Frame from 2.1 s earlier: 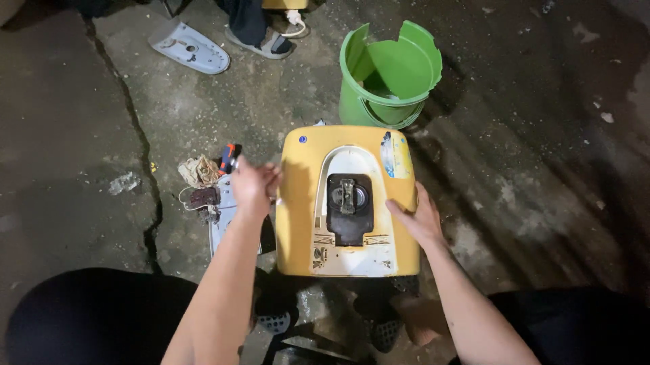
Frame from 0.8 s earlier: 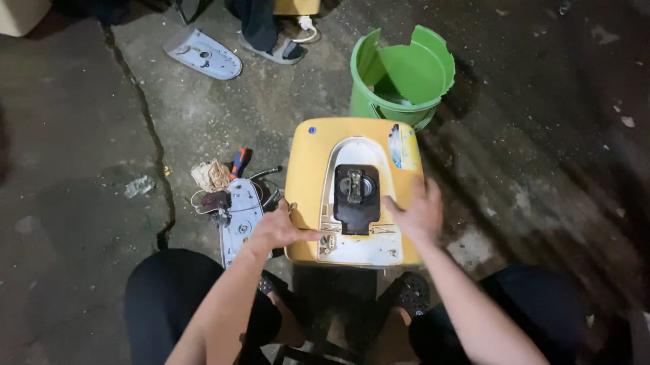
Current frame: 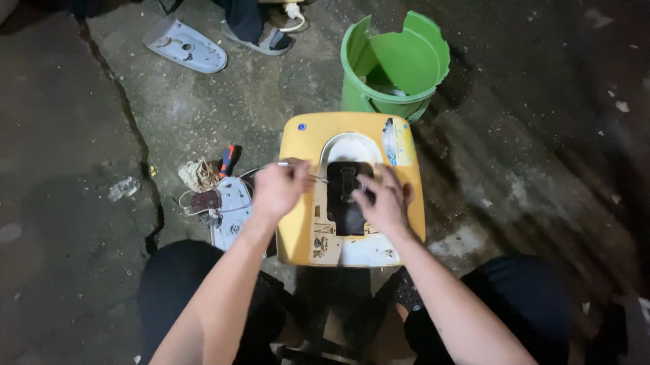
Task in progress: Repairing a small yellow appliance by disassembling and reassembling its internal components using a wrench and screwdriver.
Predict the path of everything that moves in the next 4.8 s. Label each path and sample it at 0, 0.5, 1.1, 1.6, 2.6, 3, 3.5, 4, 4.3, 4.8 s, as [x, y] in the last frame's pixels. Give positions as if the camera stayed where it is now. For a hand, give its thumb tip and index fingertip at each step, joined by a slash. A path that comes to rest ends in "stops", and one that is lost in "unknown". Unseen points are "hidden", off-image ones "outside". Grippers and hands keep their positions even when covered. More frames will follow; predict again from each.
small metal wrench: [305, 173] [350, 170] [359, 171] hidden hidden [364, 172] [363, 175] hidden hidden hidden
left hand: [307, 164]/[305, 180] [352, 175]/[344, 177] [358, 178]/[358, 165] [348, 172]/[353, 169] [351, 181]/[353, 183] [345, 184]/[351, 184] [345, 184]/[352, 182] [349, 186]/[357, 175] [345, 184]/[353, 181] [348, 180]/[352, 171]
right hand: [355, 192]/[357, 176] [358, 192]/[358, 181] [357, 186]/[359, 181] [351, 190]/[353, 176] [351, 190]/[356, 190] [346, 184]/[352, 183] [351, 191]/[357, 190] stops

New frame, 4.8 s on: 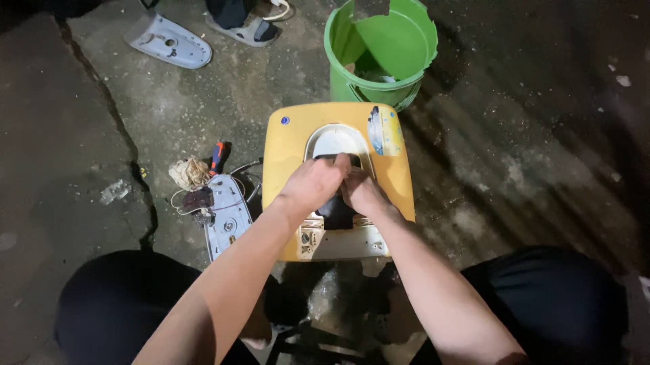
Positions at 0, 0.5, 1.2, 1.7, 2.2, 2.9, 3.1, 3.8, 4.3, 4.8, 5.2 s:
small metal wrench: hidden hidden [320, 160] [286, 144] hidden hidden hidden hidden hidden hidden [332, 165]
left hand: [334, 175]/[338, 166] [327, 183]/[334, 177] [320, 167]/[319, 162] [296, 147]/[296, 143] [331, 179]/[334, 176] [328, 183]/[337, 180] [329, 182]/[338, 179] [329, 174]/[337, 170] [336, 176]/[344, 175] [334, 182]/[343, 185] [333, 178]/[340, 178]
right hand: [339, 186]/[342, 189] [340, 181]/[343, 180] [323, 208]/[344, 173] [339, 201]/[334, 180] [335, 182]/[335, 172] [336, 182]/[341, 186] [339, 183]/[344, 187] [347, 186]/[351, 178] [343, 185]/[349, 181] stops

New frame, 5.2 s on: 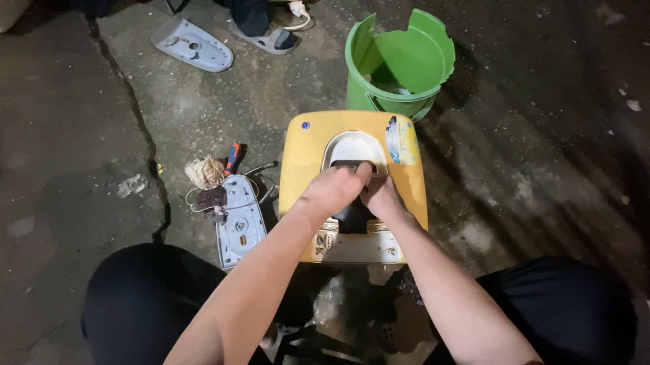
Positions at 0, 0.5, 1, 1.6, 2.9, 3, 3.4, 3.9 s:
small metal wrench: [350, 167] [339, 144] hidden hidden hidden hidden hidden [196, 75]
dark circuit board with wires: [211, 198] [211, 198] [211, 198] [211, 198] [210, 195] [211, 194] [219, 170] [244, 93]
left hand: [350, 180]/[357, 180] [341, 150]/[343, 146] [281, 196]/[277, 185] [329, 236]/[283, 192] [211, 203]/[209, 207] [207, 209]/[204, 207] [185, 170]/[184, 173] [236, 92]/[240, 82]
right hand: [355, 185]/[364, 187] [362, 180]/[372, 166] [384, 220]/[426, 204] [384, 221]/[424, 208] [399, 228]/[433, 232] [399, 227]/[435, 232] [399, 228]/[426, 227] [376, 187]/[386, 156]

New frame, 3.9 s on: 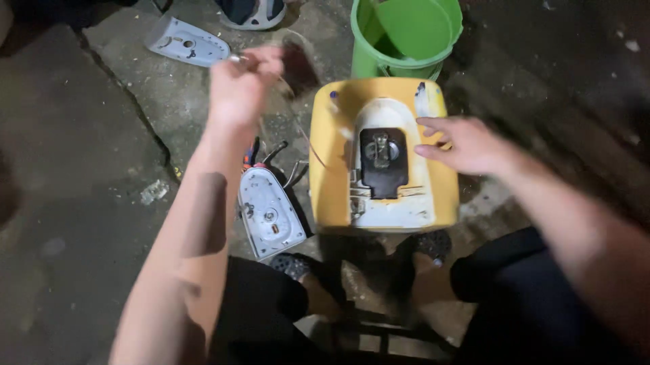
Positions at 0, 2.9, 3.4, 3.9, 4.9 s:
dark circuit board with wires: [296, 69] [399, 199] [403, 196] [408, 193] [401, 182]
right hand: [417, 152]/[419, 121] [403, 200]/[404, 168] [427, 222]/[379, 208] [414, 226]/[407, 183] [399, 208]/[389, 166]

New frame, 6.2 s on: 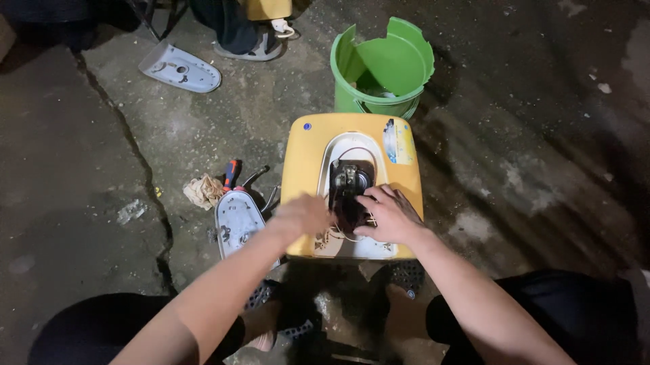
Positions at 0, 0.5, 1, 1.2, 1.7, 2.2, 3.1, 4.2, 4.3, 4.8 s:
grey arched plastic cover: [239, 223] [239, 223] [239, 223] [237, 222] [244, 224] [247, 225] [309, 125] [367, 142] [368, 147] [382, 160]
blue and orange screwdriver: [231, 175] [231, 175] [231, 175] [231, 175] [231, 175] [231, 175] [231, 175] [226, 162] [227, 171] [224, 179]
left hand: [330, 223]/[318, 224] [255, 178]/[252, 184] [236, 262]/[233, 272] [242, 262]/[234, 270] [246, 259]/[243, 272] [240, 261]/[236, 272] [255, 146]/[252, 151] [230, 205]/[217, 203] [233, 214]/[223, 210] [243, 226]/[238, 233]
right hand: [356, 235]/[357, 200] [361, 212]/[365, 185] [397, 196]/[407, 169] [402, 200]/[408, 170] [410, 203]/[410, 169] [414, 200]/[412, 170] [380, 131]/[385, 137] [396, 150]/[395, 136] [395, 151]/[395, 136] [413, 166]/[415, 161]

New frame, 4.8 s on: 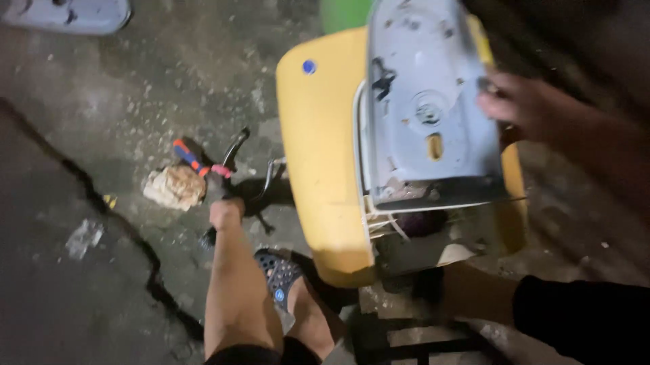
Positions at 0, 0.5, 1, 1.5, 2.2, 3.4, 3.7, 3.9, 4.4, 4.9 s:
small metal wrench: hidden [226, 213] [375, 117] hidden hidden hidden [381, 215] [445, 275] [488, 240] [521, 263]
grey arched plastic cover: [430, 101] [438, 82] [511, 103] [482, 141] [482, 141] [403, 114] [387, 145] [407, 202] [419, 217] [479, 266]
blue and orange screwdriver: [191, 159] [205, 130] outside outside outside [432, 99] [431, 105] [434, 112] [423, 131] [424, 87]
left hand: [236, 209]/[233, 217] [231, 163]/[235, 169] [419, 123]/[430, 116] [272, 170]/[265, 145] [340, 115]/[343, 85] [374, 160]/[350, 143] [360, 196]/[347, 181] [404, 265]/[398, 267] [444, 262]/[448, 265] [450, 228]/[398, 159]
right hand: [487, 105]/[480, 92] [491, 83]/[476, 76] outside outside [637, 42]/outside [441, 149]/[448, 135] [448, 156]/[457, 147] [461, 166]/[466, 148] [466, 161]/[462, 128] [497, 136]/[497, 93]

